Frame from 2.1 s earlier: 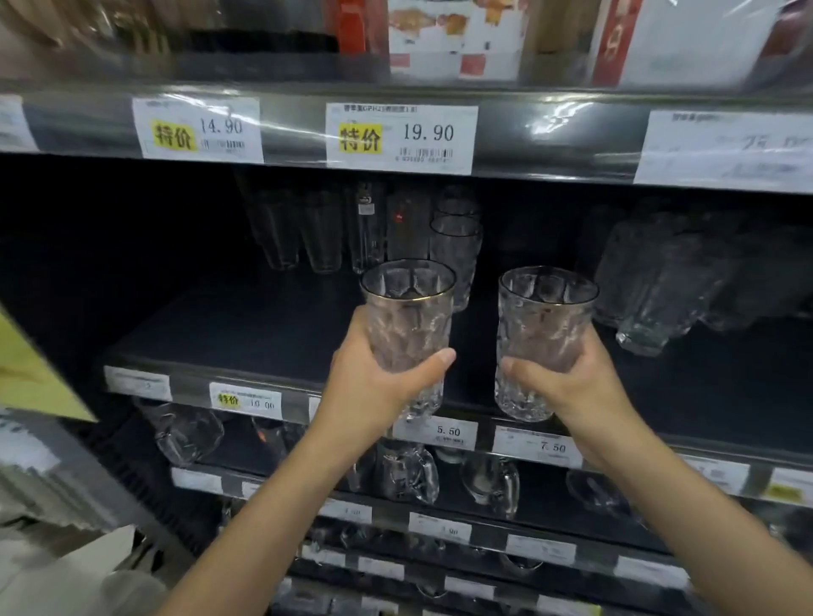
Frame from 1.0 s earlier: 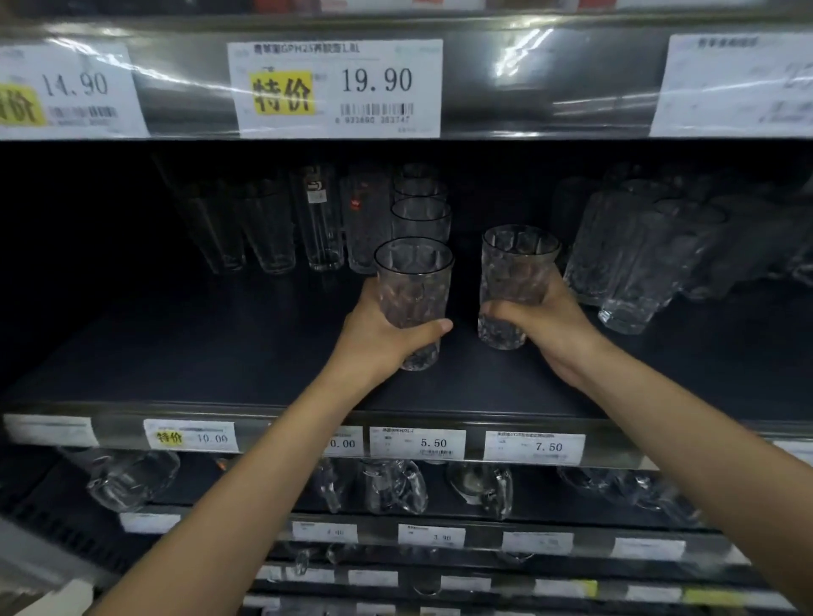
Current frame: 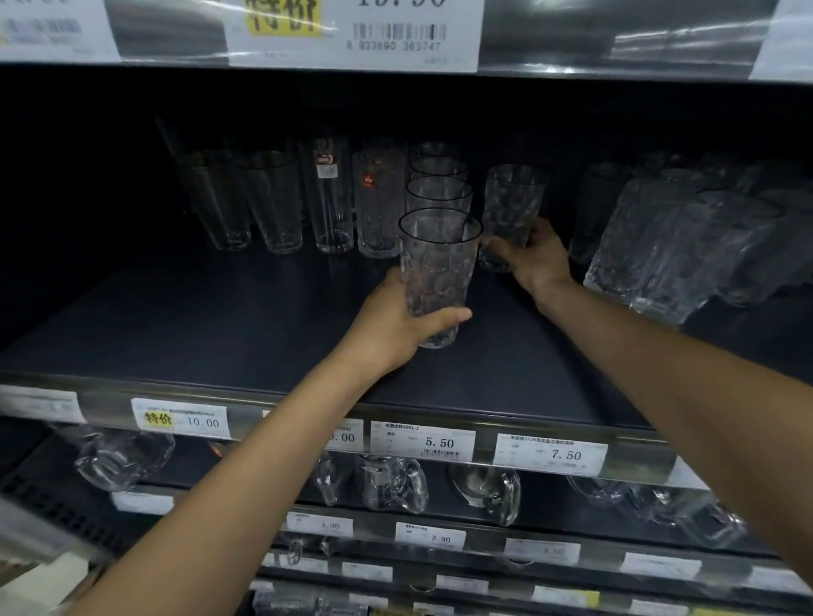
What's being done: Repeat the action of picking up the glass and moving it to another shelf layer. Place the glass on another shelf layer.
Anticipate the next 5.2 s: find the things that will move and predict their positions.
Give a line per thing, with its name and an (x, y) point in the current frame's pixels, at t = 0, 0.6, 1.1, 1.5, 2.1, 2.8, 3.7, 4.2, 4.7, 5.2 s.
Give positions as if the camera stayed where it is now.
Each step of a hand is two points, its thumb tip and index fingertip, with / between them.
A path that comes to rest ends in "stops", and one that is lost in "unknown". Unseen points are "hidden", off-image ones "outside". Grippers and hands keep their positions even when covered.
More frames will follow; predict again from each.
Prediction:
dimpled dark-rimmed glass: (511, 213) (498, 192) (490, 181) (487, 179) (490, 181) (489, 183) stops
short gold-rimmed textured tumbler: hidden hidden hidden hidden hidden hidden (787, 248) (787, 248) (794, 241) (761, 236)
left hand: (465, 315)/(427, 272) (466, 316)/(432, 272) (465, 312)/(422, 269) (462, 307)/(422, 268) (463, 305)/(425, 268) (461, 304)/(426, 268) (653, 317)/(591, 281) outside/(792, 304) outside/(741, 277) (812, 265)/(716, 246)
right hand: (483, 237)/(514, 222) (480, 223)/(509, 215) (476, 214)/(493, 210) (474, 214)/(496, 208) (474, 214)/(497, 211) (476, 221)/(501, 214) outside/(807, 352) outside outside outside

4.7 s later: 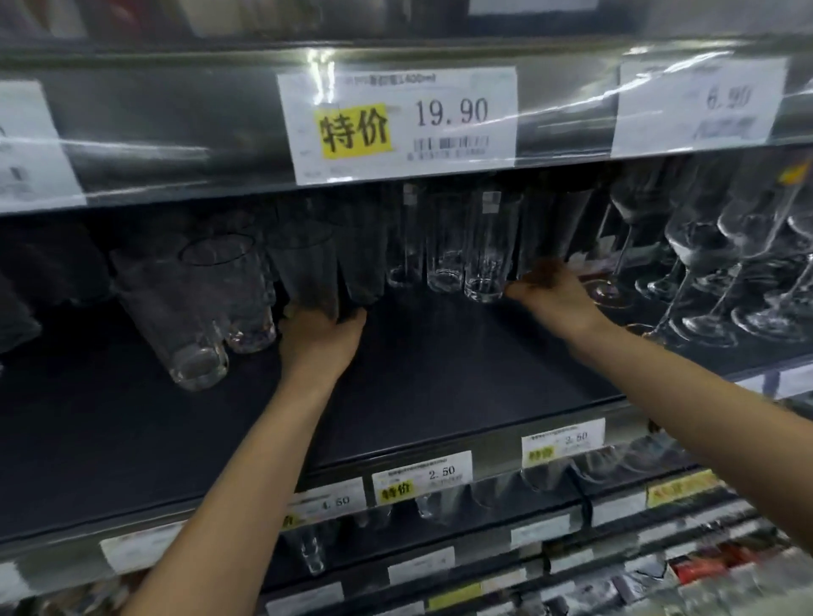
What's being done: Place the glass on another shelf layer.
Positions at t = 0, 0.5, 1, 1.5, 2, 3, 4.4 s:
short gold-rimmed textured tumbler: (306, 269) (302, 265) (320, 285) (216, 359) outside outside outside
clear highball glass with sticker: (489, 246) (492, 246) (494, 255) (412, 331) outside outside outside
left hand: (365, 299)/(310, 303) (349, 283)/(293, 276) (364, 305)/(319, 286) (284, 405)/(243, 366) outside outside outside
right hand: (498, 283)/(517, 273) (470, 276)/(492, 261) (464, 274)/(498, 252) (386, 390)/(404, 336) outside outside outside

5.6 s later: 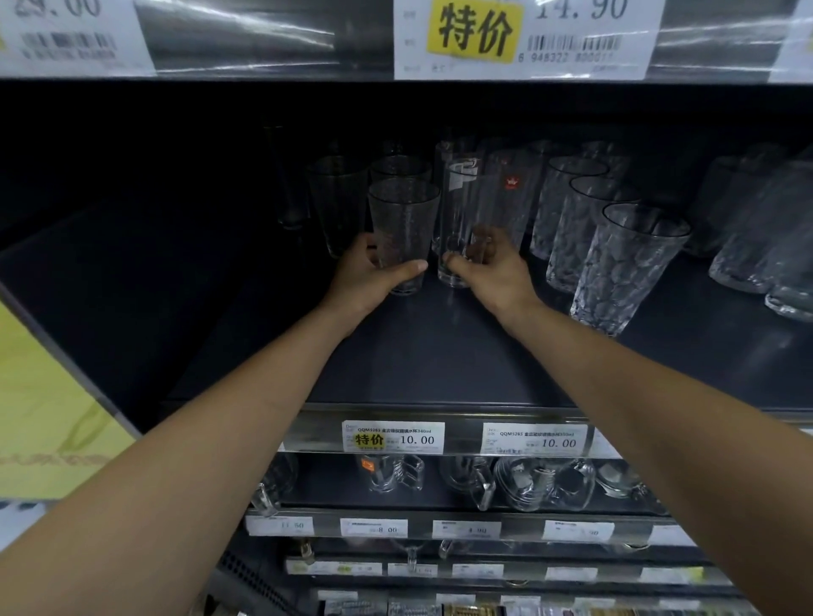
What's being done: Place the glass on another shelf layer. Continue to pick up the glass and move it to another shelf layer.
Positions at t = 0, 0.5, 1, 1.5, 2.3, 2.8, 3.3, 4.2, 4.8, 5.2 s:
left hand: (423, 264)/(394, 244) (423, 263)/(393, 243) (423, 264)/(393, 244) (426, 268)/(389, 238) (608, 347)/(630, 347) outside outside outside outside outside
right hand: (450, 254)/(471, 232) (447, 254)/(469, 233) (448, 254)/(471, 232) (444, 260)/(475, 236) outside outside outside outside outside outside

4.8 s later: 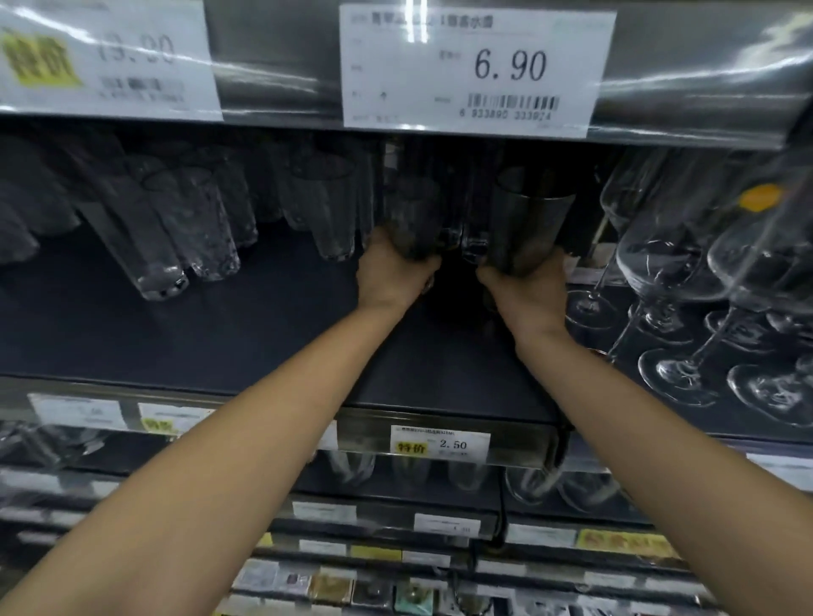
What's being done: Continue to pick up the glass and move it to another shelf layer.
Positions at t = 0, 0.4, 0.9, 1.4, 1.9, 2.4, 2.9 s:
clear octagonal glass: (414, 229) (236, 301) outside outside outside outside outside
tall gold-rimmed textured glass: (523, 235) (432, 280) outside outside outside outside outside
left hand: (441, 257)/(402, 237) (293, 307)/(248, 282) outside outside outside outside outside
right hand: (479, 265)/(520, 248) (377, 324)/(418, 267) outside outside outside outside outside

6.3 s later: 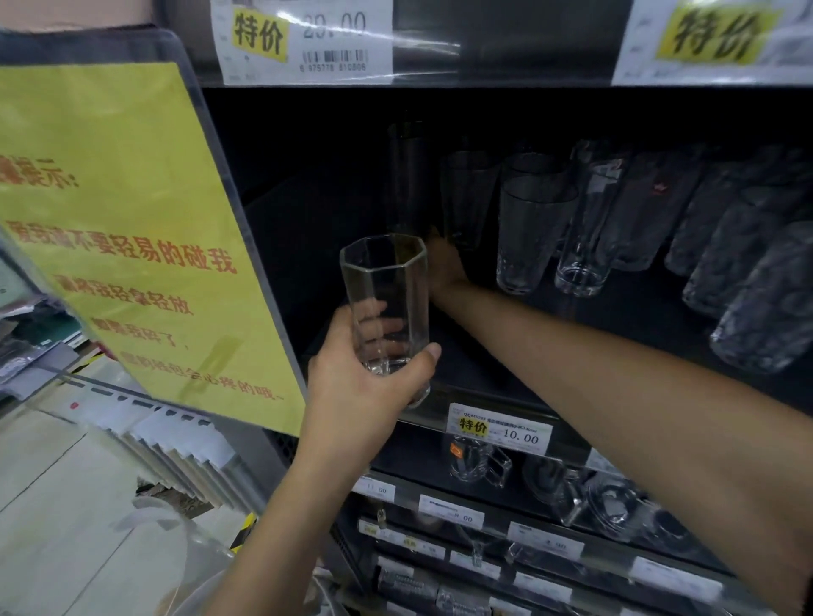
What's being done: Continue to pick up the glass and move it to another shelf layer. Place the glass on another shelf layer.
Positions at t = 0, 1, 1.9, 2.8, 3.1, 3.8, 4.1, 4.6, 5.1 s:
clear octagonal glass: (387, 318) outside outside outside (809, 193) (801, 195) outside stops
left hand: (437, 346)/(393, 301) outside outside outside/(808, 224) outside/(792, 225) outside/(785, 232) outside/(812, 253) outside outside
right hand: (400, 245)/(413, 237) outside outside outside outside outside outside outside outside

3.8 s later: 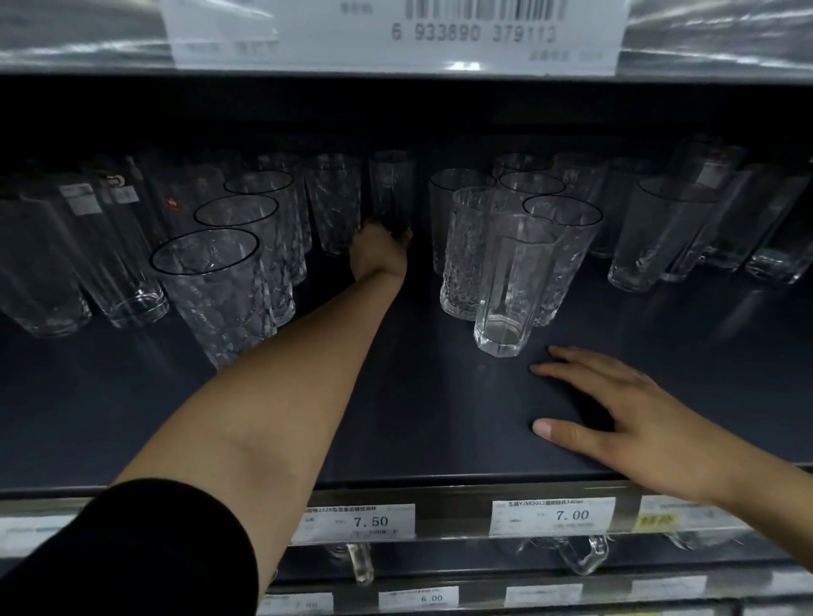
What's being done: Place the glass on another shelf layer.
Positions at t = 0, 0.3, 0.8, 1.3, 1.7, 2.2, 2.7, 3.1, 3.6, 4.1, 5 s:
cut-pattern clear glass: (467, 251) (467, 251) (467, 251) (469, 251) (463, 253) (424, 290) (412, 346) (254, 408) outside outside outside
dimpled dark-rimmed glass: (556, 258) (556, 258) (556, 258) (553, 260) (561, 260) (614, 291) (658, 351) (532, 385) (119, 454) outside outside
left hand: (407, 230)/(383, 231) (404, 239)/(389, 249) (467, 302)/(425, 262) (484, 301)/(443, 243) (489, 299)/(460, 250) (452, 331)/(403, 283) (455, 386)/(422, 314) (347, 442)/(259, 337) outside outside outside
right hand: (550, 431)/(524, 365) (544, 425)/(526, 363) (568, 333)/(585, 297) (533, 294)/(554, 259) (529, 284)/(559, 257) (581, 313)/(591, 281) (601, 382)/(629, 319) (475, 432)/(492, 347) (90, 514)/(110, 416) outside outside

